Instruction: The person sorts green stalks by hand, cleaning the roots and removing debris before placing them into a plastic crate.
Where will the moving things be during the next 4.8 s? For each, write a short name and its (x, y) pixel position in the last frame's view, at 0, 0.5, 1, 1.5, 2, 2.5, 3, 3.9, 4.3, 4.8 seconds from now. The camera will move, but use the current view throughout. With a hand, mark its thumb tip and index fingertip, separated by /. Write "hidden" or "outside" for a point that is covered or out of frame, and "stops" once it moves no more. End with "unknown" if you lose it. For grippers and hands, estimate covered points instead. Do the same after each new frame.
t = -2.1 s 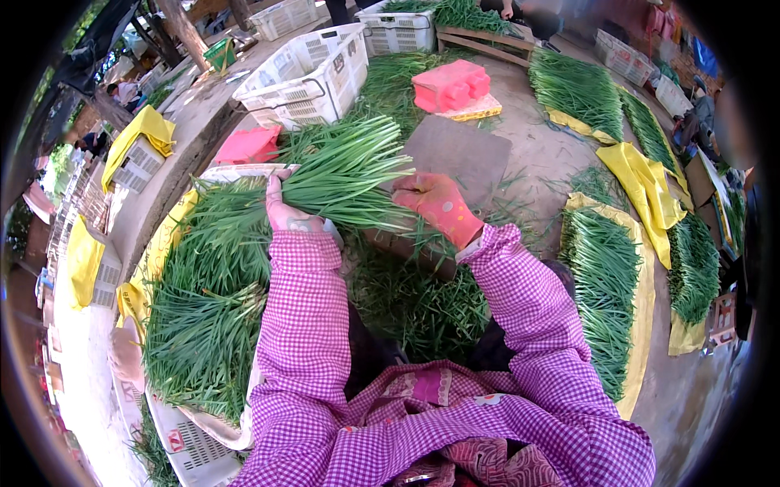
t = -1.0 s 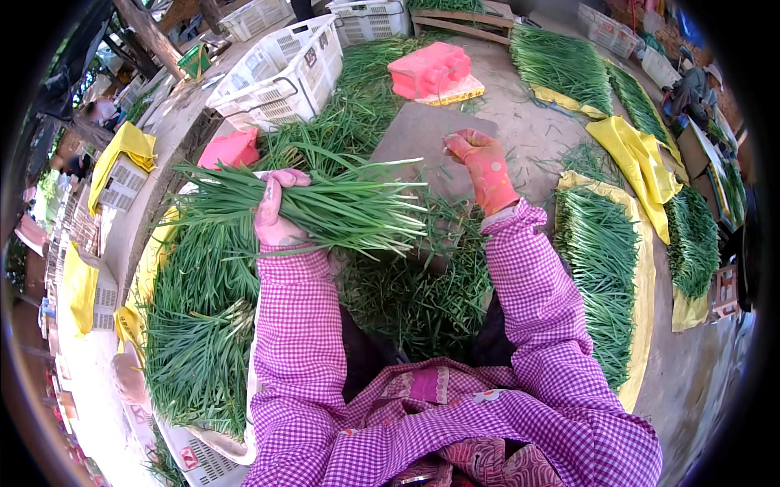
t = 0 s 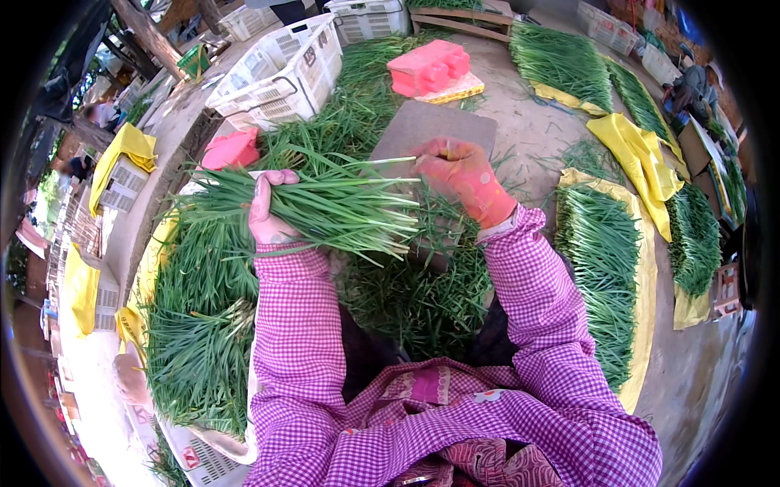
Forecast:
left hand: (259, 179)/(272, 179) (272, 176)/(281, 178) (281, 176)/(292, 181) (247, 186)/(258, 185) (251, 192)/(261, 182) (248, 190)/(260, 181) (255, 185)/(266, 184) (297, 175)/(310, 177) (329, 175)/(343, 177) (278, 175)/(290, 169)
right hand: (425, 164)/(419, 159) (400, 188)/(386, 165) (397, 174)/(386, 164) (464, 138)/(465, 115) (418, 160)/(411, 153) (396, 183)/(387, 178) (384, 182)/(379, 182) (397, 185)/(397, 180) (435, 156)/(436, 153) (458, 147)/(461, 127)

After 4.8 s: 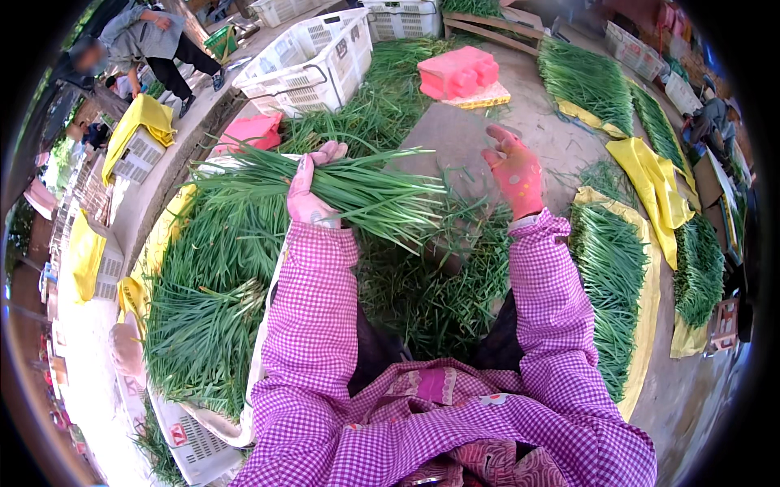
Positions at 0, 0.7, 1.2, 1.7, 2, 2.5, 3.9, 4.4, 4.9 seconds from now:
bunch of green chives: (335, 186) (336, 193) (334, 192) (435, 137) (488, 139) (480, 141) (488, 136) (525, 135) (507, 139)
left hand: (306, 159)/(319, 155) (296, 162)/(307, 158) (310, 162)/(311, 158) (382, 167)/(366, 141) (349, 167)/(347, 153) (409, 175)/(415, 182) (431, 202)/(427, 179) (389, 180)/(376, 159) (395, 180)/(391, 175)
right hand: (484, 152)/(488, 133) (473, 139)/(466, 136) (406, 206)/(414, 145) (425, 179)/(434, 148) (471, 150)/(469, 136) (468, 151)/(464, 137) (466, 150)/(472, 137) (507, 138)/(510, 130) (491, 142)/(492, 132)

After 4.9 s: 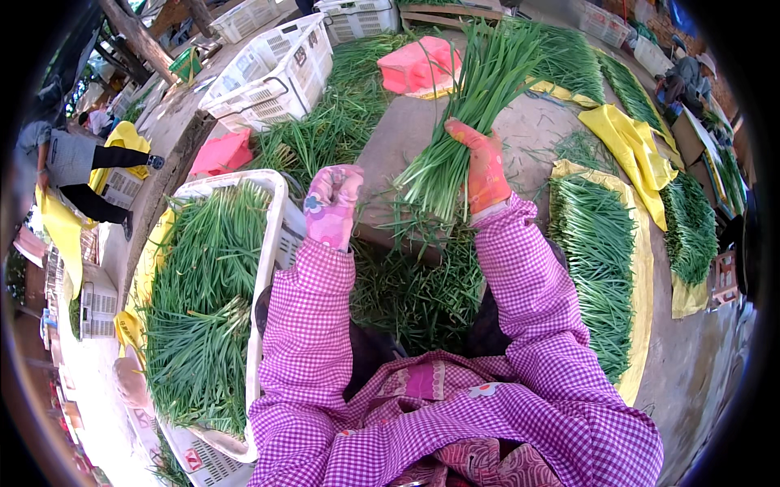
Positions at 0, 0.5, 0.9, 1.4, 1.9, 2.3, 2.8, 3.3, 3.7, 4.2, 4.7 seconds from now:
bunch of green chives: (467, 122) (418, 133) (386, 141) (350, 172) (313, 212) (340, 205) (338, 205) (357, 204) (350, 206) (330, 208) (332, 203)
left hand: (356, 180)/(352, 176) (390, 193)/(384, 171) (419, 232)/(410, 204) (381, 244)/(388, 234) (331, 261)/(354, 246) (347, 275)/(377, 259) (347, 277)/(378, 261) (352, 282)/(388, 273) (351, 276)/(385, 263) (359, 258)/(368, 241) (371, 258)/(380, 260)
right hand: (450, 127)/(451, 117) (397, 161)/(397, 144) (378, 176)/(380, 160) (384, 194)/(374, 183) (397, 179)/(391, 174) (395, 180)/(389, 161) (464, 114)/(460, 100) (399, 180)/(389, 150) (417, 155)/(413, 146) (402, 186)/(391, 167) (358, 239)/(356, 214)

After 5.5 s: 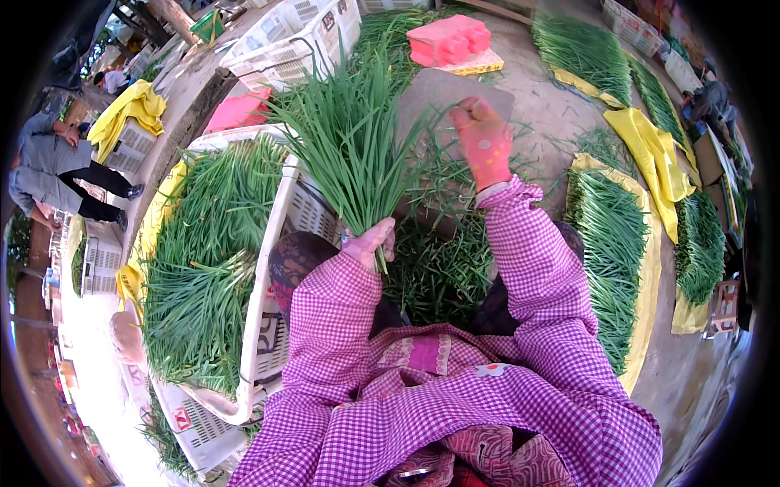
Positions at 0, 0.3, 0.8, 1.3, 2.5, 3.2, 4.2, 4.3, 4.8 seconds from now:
bunch of green chives: (355, 164) (356, 163) (363, 162) (386, 165) (422, 179) (432, 184) (392, 156) (420, 147) (380, 162)
left hand: (386, 221)/(390, 232) (385, 220)/(392, 233) (392, 229)/(392, 233) (401, 235)/(401, 241) (422, 255)/(418, 247) (424, 262)/(421, 250) (418, 223)/(393, 203) (431, 232)/(412, 206) (403, 229)/(409, 218)
right hand: (448, 118)/(454, 113) (438, 123)/(436, 102) (410, 155)/(413, 144) (483, 93)/(484, 87) (470, 131)/(475, 129) (489, 105)/(490, 103) (392, 166)/(392, 155) (408, 153)/(408, 152) (410, 138)/(413, 139)

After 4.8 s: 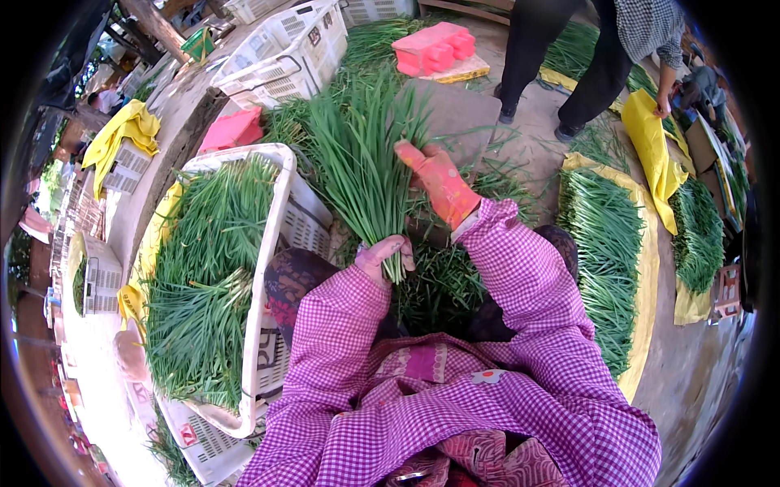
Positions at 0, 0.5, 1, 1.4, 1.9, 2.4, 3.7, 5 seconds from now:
bunch of green chives: (369, 177) (345, 178) (361, 176) (367, 177) (373, 179) (367, 180) (404, 182) (422, 185)
left hand: (395, 241)/(401, 230) (376, 233)/(388, 227) (386, 233)/(395, 239) (387, 239)/(403, 230) (391, 240)/(405, 229) (392, 241)/(401, 232) (411, 250)/(411, 255) (418, 254)/(401, 236)
right hand: (397, 151)/(401, 152) (382, 203)/(386, 195) (421, 150)/(422, 127) (454, 123)/(452, 112) (423, 156)/(423, 144) (462, 112)/(459, 110) (458, 123)/(466, 116) (445, 124)/(443, 115)

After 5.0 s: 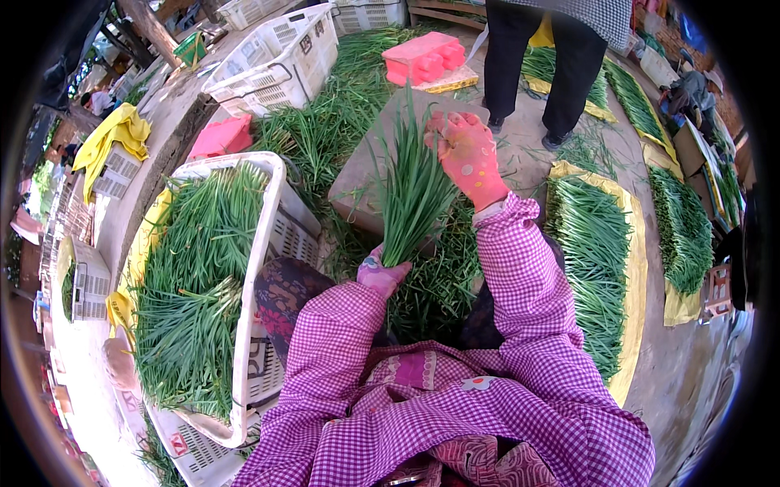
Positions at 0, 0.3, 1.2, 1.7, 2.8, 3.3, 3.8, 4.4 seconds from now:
bunch of green chives: (411, 195) (416, 191) (415, 187) (411, 188) (368, 179) (374, 168) (331, 224) (320, 226)
left hand: (407, 263)/(390, 246) (406, 263)/(389, 242) (403, 260)/(390, 246) (405, 261)/(393, 244) (401, 239)/(390, 228) (379, 235)/(369, 218) (364, 251)/(367, 216) (358, 243)/(364, 232)
right hand: (434, 135)/(432, 126) (447, 140)/(448, 139) (458, 127)/(462, 123) (430, 154)/(439, 150) (356, 231)/(358, 209) (371, 216)/(369, 199) (366, 279)/(347, 263) (387, 238)/(393, 236)

